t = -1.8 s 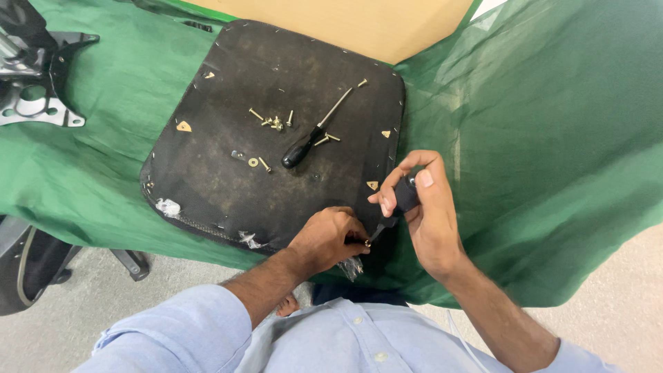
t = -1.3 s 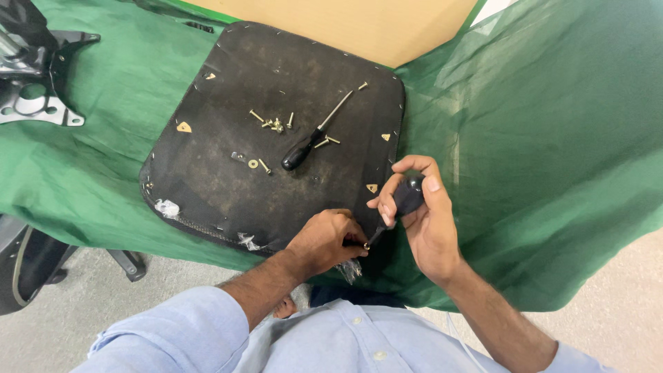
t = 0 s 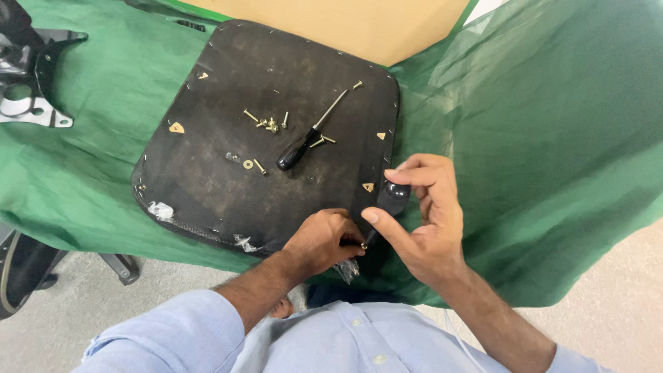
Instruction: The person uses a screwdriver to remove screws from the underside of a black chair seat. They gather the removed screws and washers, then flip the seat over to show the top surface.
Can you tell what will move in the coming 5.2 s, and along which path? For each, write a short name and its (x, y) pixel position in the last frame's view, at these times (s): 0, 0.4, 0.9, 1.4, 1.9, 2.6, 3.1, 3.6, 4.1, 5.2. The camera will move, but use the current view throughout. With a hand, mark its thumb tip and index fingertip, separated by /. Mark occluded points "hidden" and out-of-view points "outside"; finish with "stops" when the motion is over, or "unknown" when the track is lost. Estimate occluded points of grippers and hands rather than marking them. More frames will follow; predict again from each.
short black-handled Phillips screwdriver: (385, 209) (387, 217) (391, 219) (391, 217) (389, 216) (395, 219) (389, 216) (377, 214) (367, 215) (375, 224)
brass screw: (363, 247) (364, 246) (362, 247) (362, 247) (362, 246) (364, 247) (360, 248) (359, 247) hidden (287, 208)
left hand: (361, 254)/(362, 243) (360, 254)/(362, 243) (358, 254)/(359, 245) (359, 255)/(360, 246) (359, 254)/(360, 245) (359, 255)/(359, 247) (359, 255)/(357, 245) (361, 254)/(357, 244) (360, 252)/(358, 242) (284, 213)/(283, 207)
right hand: (372, 211)/(394, 175) (394, 209)/(398, 190) (391, 204)/(406, 183) (394, 194)/(396, 174) (394, 198)/(411, 176) (410, 203)/(425, 172) (412, 210)/(415, 187) (386, 211)/(392, 183) (376, 216)/(374, 194) (377, 261)/(393, 226)

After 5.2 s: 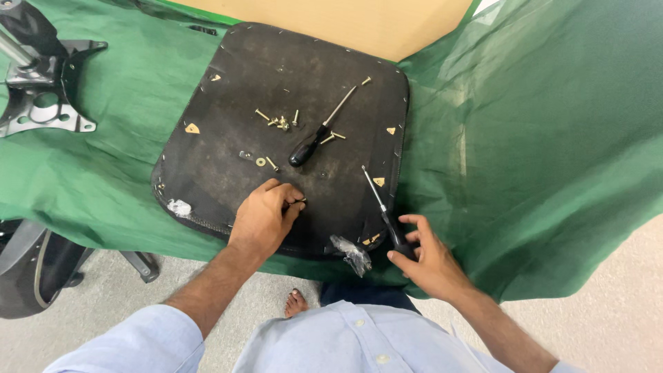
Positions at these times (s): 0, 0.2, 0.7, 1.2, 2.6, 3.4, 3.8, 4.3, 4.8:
black chair seat: (286, 143) (286, 143) (286, 143) (285, 125) (278, 111) (273, 102) stops
short black-handled Phillips screwdriver: (387, 217) (391, 218) (385, 193) (362, 155) (356, 144) stops
long black-handled flathead screwdriver: (323, 127) (323, 127) (323, 127) (323, 127) (381, 128) (380, 129) (387, 79) (303, 101) (352, 121)
brass screw: (301, 201) (301, 195) (306, 175) (312, 151) (312, 151) hidden hidden hidden hidden
left hand: (298, 207)/(298, 201) (295, 201)/(298, 194) (301, 182)/(301, 169) (306, 159)/(290, 138) (332, 156)/(334, 124) (320, 142)/(340, 124) (306, 148)/(306, 134) (304, 137)/(304, 103) (313, 149)/(322, 125)
right hand: (389, 253)/(404, 220) (386, 244)/(404, 226) (385, 222)/(391, 211) (359, 205)/(359, 174) (360, 162)/(371, 139) (369, 153)/(371, 140) (376, 96)/(380, 86) (306, 118)/(303, 95) (337, 127)/(340, 120)

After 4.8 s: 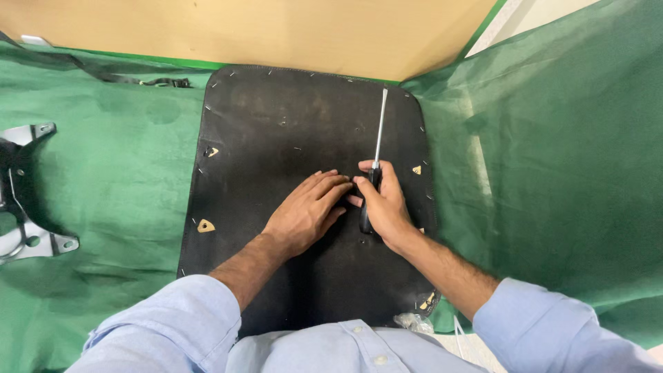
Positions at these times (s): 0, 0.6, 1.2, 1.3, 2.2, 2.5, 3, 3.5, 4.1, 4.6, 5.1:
long black-handled flathead screwdriver: (375, 168) (360, 189) (368, 196) stops
bunch of brass screws and washers: hidden hidden (295, 201) (297, 204) (320, 193) (318, 177) (259, 202) (242, 199) (251, 205) stops
brass washer: hidden hidden hidden hidden hidden hidden (313, 211) hidden hidden (320, 225) (320, 226)
left hand: (344, 212)/(349, 184) (329, 208)/(328, 194) (303, 251)/(268, 178) (304, 253)/(267, 179) (309, 240)/(287, 186) (273, 176)/(302, 181) (248, 181)/(267, 177) (228, 175)/(255, 170) (237, 178)/(270, 177) stops
right hand: (361, 179)/(361, 167) (349, 214)/(354, 175) (282, 214)/(280, 177) (287, 211)/(287, 193) (318, 161)/(319, 192) (329, 147)/(325, 166) (307, 164)/(302, 156) (322, 241)/(306, 228) (314, 229)/(310, 219) (319, 230)/(319, 220) (328, 195)/(328, 204)

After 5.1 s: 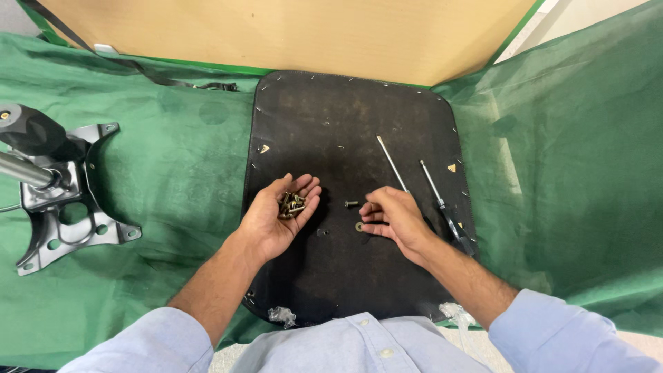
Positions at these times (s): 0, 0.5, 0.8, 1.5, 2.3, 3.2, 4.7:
bunch of brass screws and washers: (291, 205) (292, 204) (292, 204) (251, 198) (261, 200) (262, 202) (243, 202)
brass washer: (359, 226) hidden hidden hidden (314, 215) (316, 226) hidden
left hand: (285, 176)/(309, 179) (287, 174)/(310, 176) (286, 176)/(309, 179) (237, 173)/(256, 172) (248, 174)/(269, 171) (253, 175)/(275, 173) (235, 167)/(233, 189)
right hand: (368, 194)/(368, 204) (360, 239)/(351, 219) (365, 233)/(359, 218) (317, 208)/(298, 193) (315, 217)/(316, 210) (322, 230)/(320, 223) (360, 177)/(362, 144)

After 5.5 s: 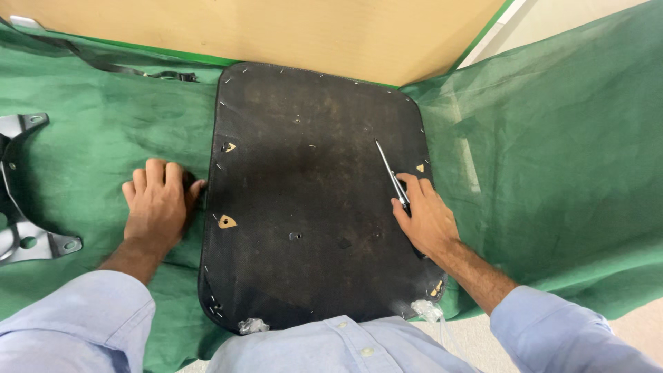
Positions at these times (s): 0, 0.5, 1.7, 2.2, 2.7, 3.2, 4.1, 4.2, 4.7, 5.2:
black chair seat: (321, 195) (321, 195) (342, 115) (367, 122) (365, 211) (345, 208) (348, 196) stops
short black-handled Phillips screwdriver: (406, 207) (451, 216) (461, 238) stops
long black-handled flathead screwdriver: (400, 193) (449, 194) (491, 218) stops
bunch of brass screws and washers: (196, 195) (186, 187) hidden (224, 192) stops
left hand: (199, 186)/(179, 180) (196, 191)/(182, 158) (134, 66)/(138, 84) (111, 57)/(145, 32) (264, 142)/(232, 157) (274, 188)/(221, 152) (332, 217)/(321, 168) (305, 205)/(287, 155) (333, 170)/(304, 118) (348, 165)/(324, 111)
right hand: (395, 202)/(403, 177) (441, 191)/(449, 174) (504, 80)/(436, 94) (523, 94)/(475, 90) (454, 149)/(433, 161) (417, 166)/(426, 154) (349, 225)/(343, 185) (372, 203)/(375, 166) (365, 165)/(379, 124) (366, 156)/(380, 114)

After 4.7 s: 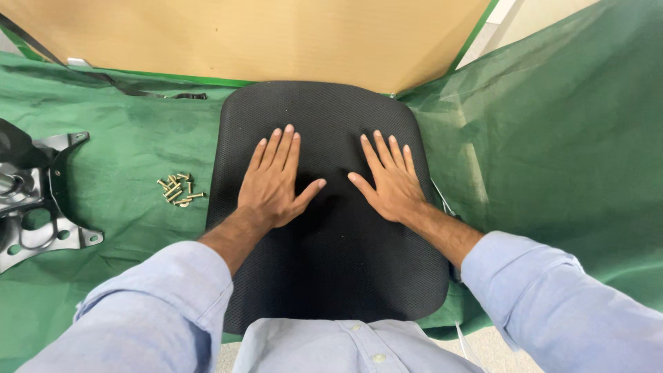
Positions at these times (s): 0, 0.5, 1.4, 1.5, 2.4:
left hand: (320, 183)/(292, 134) (335, 177)/(311, 126) (332, 180)/(310, 128) (332, 180)/(310, 128) (247, 202)/(255, 168)
right hand: (354, 177)/(368, 137) (353, 168)/(367, 127) (351, 170)/(358, 129) (351, 170)/(358, 130) (550, 108)/(546, 67)

